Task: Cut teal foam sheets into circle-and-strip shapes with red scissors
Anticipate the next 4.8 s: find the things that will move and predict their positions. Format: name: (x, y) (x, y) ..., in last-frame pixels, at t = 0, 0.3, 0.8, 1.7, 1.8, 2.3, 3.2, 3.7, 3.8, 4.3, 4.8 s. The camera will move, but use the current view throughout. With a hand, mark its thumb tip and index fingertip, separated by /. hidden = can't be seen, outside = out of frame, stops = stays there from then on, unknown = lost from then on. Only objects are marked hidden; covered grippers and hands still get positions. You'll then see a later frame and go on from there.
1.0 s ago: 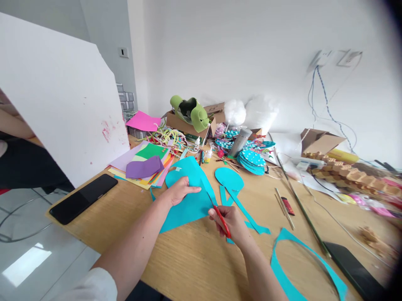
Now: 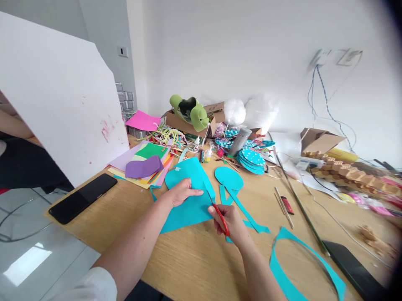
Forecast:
square teal foam sheet with a round hole: (192, 205) (193, 205) (193, 206) (194, 208) (195, 209) (195, 211) (196, 214) (197, 215) stops
left hand: (205, 193)/(197, 192) (204, 194)/(197, 193) (203, 186)/(190, 185) (205, 191)/(192, 191) (206, 193)/(191, 192) unknown

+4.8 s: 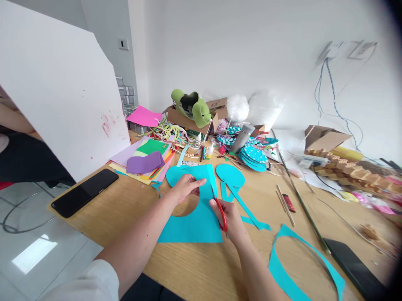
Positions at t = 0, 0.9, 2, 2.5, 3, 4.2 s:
square teal foam sheet with a round hole: (199, 212) (200, 216) (200, 219) (200, 220) (201, 221) (201, 224)
left hand: (208, 181)/(201, 189) (211, 188)/(199, 194) (212, 182)/(201, 192) (213, 185)/(197, 192) (215, 186)/(198, 193) (218, 192)/(202, 198)
right hand: (207, 201)/(219, 214) (209, 200)/(219, 214) (209, 199)/(218, 213) (209, 199)/(219, 213) (211, 197)/(219, 213) (215, 194)/(220, 211)

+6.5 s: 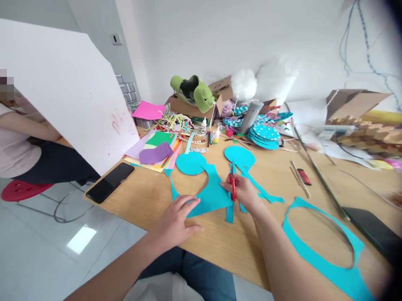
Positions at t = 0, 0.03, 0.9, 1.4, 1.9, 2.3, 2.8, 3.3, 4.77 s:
red-handled scissors: (233, 184) (233, 184) (259, 229) (260, 245) stops
square teal foam sheet with a round hole: (206, 193) (206, 193) (205, 204) (202, 209) (199, 219) stops
left hand: (200, 225)/(202, 200) (200, 226)/(202, 201) (192, 219)/(199, 214) (185, 222)/(194, 221) (175, 231)/(183, 232) (162, 228)/(166, 232) (161, 230)/(166, 232) (162, 229)/(165, 231) (154, 233)/(163, 228)
right hand: (219, 183)/(228, 186) (218, 184)/(228, 186) (257, 228)/(257, 227) (255, 241)/(251, 229) (212, 248)/(202, 241) (212, 250)/(207, 244) (218, 253)/(212, 245) (217, 251)/(212, 242) outside/(199, 277)

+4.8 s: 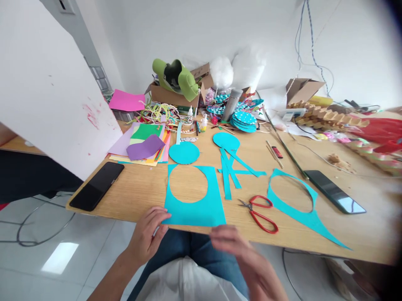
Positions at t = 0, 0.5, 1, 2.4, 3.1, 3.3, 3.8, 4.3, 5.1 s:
teal foam strip: (225, 174) (225, 174) (225, 174) (203, 262) (204, 232) (203, 230) (203, 230) (199, 230) (199, 230)
left hand: (164, 226)/(172, 218) (163, 227)/(173, 221) (164, 226)/(173, 220) (180, 264)/(186, 248) (175, 225)/(185, 243) (175, 223)/(184, 240) stops

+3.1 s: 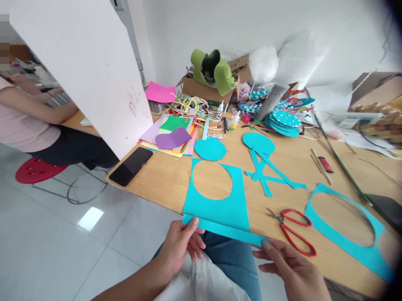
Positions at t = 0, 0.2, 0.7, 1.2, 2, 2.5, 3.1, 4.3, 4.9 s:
teal foam strip: (225, 231) (224, 229) (224, 230) (219, 228) (218, 228) (229, 221) (267, 167) stops
left hand: (198, 216)/(204, 236) (198, 215)/(203, 233) (198, 215)/(204, 231) (198, 216)/(202, 232) (199, 216)/(201, 230) (202, 216)/(208, 230) (190, 215)/(196, 205) (190, 217)/(198, 212) (190, 216)/(196, 212)
right hand: (263, 242)/(258, 242) (258, 239)/(259, 246) (254, 236)/(259, 249) (253, 236)/(259, 250) (256, 235)/(261, 249) (281, 223)/(283, 233) (298, 192)/(294, 194) (241, 241)/(240, 223) (247, 244)/(241, 232)

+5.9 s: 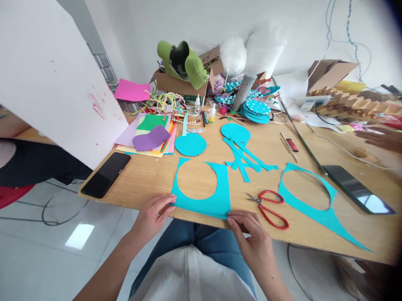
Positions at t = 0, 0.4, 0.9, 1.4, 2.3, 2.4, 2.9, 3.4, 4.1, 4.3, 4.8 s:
left hand: (171, 207)/(177, 200) (171, 210)/(176, 208) (171, 210)/(174, 212) (172, 202)/(170, 207) stops
right hand: (231, 222)/(228, 224) (231, 224)/(228, 223) (231, 225)/(226, 223) (229, 218)/(229, 223) (227, 216)/(230, 222) stops

